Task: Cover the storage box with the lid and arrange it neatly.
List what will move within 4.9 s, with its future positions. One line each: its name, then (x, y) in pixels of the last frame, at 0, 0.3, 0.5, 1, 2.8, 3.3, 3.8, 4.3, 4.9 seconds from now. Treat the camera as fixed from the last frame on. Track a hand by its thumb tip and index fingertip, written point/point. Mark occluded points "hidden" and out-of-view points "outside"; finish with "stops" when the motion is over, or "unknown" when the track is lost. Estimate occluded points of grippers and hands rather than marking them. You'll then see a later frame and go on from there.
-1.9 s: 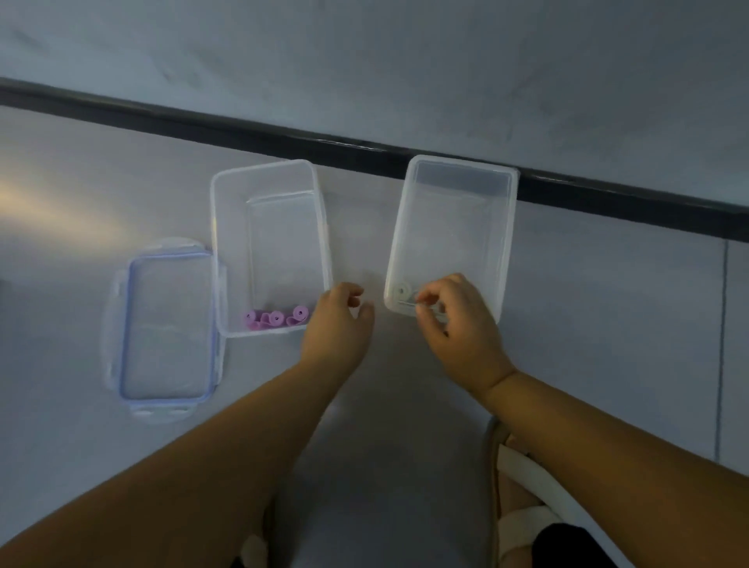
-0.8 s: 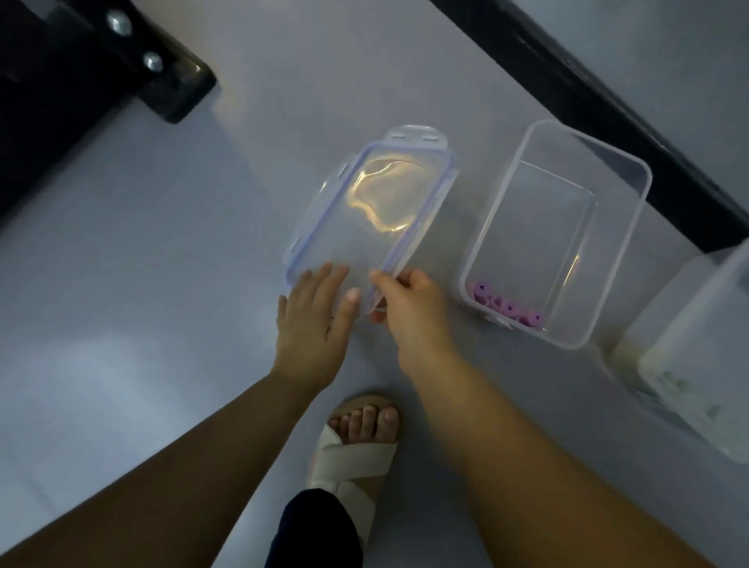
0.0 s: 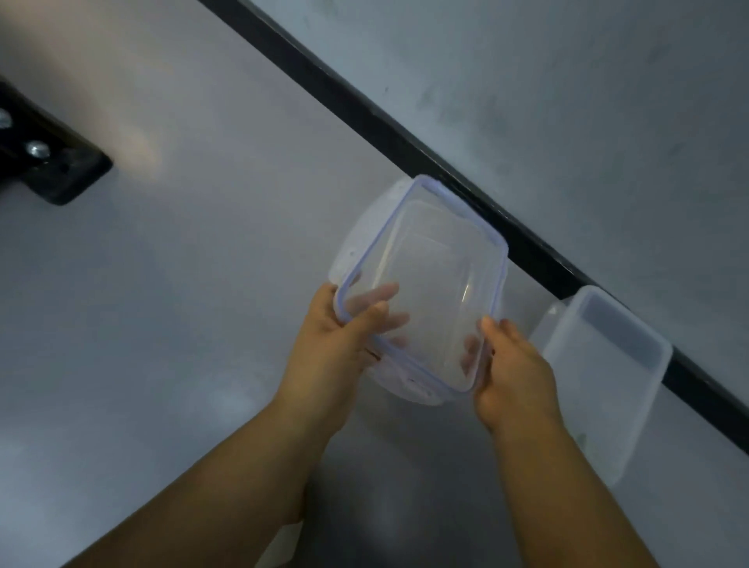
clear lid with blue rim: (421, 287) (447, 302) (446, 304) (434, 299) (432, 298) (430, 295) (430, 295) (438, 294) (437, 290)
left hand: (383, 300)/(370, 273) (380, 297)/(367, 285) (388, 297)/(370, 282) (377, 302)/(353, 287) (381, 290)/(377, 279) (402, 256)/(386, 244) (399, 252)/(395, 243) (373, 341)/(364, 304) (372, 340)/(356, 313)
right hand: (481, 314)/(483, 312) (499, 331)/(524, 319) (492, 330)/(518, 324) (478, 325)/(501, 314) (481, 316)/(477, 316) (490, 282)/(484, 280) (492, 282)/(485, 273) (410, 384)/(435, 321) (409, 381)/(434, 327)

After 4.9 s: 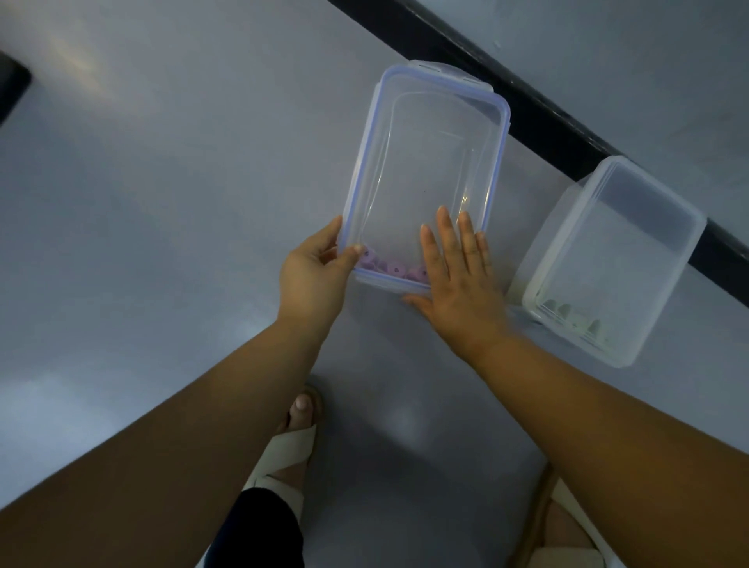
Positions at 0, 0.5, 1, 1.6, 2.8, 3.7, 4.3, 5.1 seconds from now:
clear lid with blue rim: (426, 178) (428, 177) (428, 178) (427, 176) (426, 190) (452, 156) stops
clear box with purple pieces: (423, 187) (423, 187) (423, 187) (423, 187) (423, 187) (452, 162) (445, 160) (445, 160)
frosted box with green pieces: (611, 260) (611, 260) (611, 260) (611, 260) (611, 260) (611, 260) (611, 260) (637, 266)
left hand: (358, 246)/(339, 219) (361, 246)/(364, 202) (394, 272)/(379, 223) (395, 266)/(378, 226) (402, 204)/(379, 171) (374, 183)/(372, 167) (369, 255)/(383, 258) (537, 297)/(538, 293)
right hand: (404, 286)/(428, 224) (405, 283)/(417, 225) (398, 282)/(408, 230) (405, 268)/(411, 230) (439, 100)/(457, 62) (467, 241)/(455, 241) (496, 279)/(495, 278) (627, 340)/(626, 324)

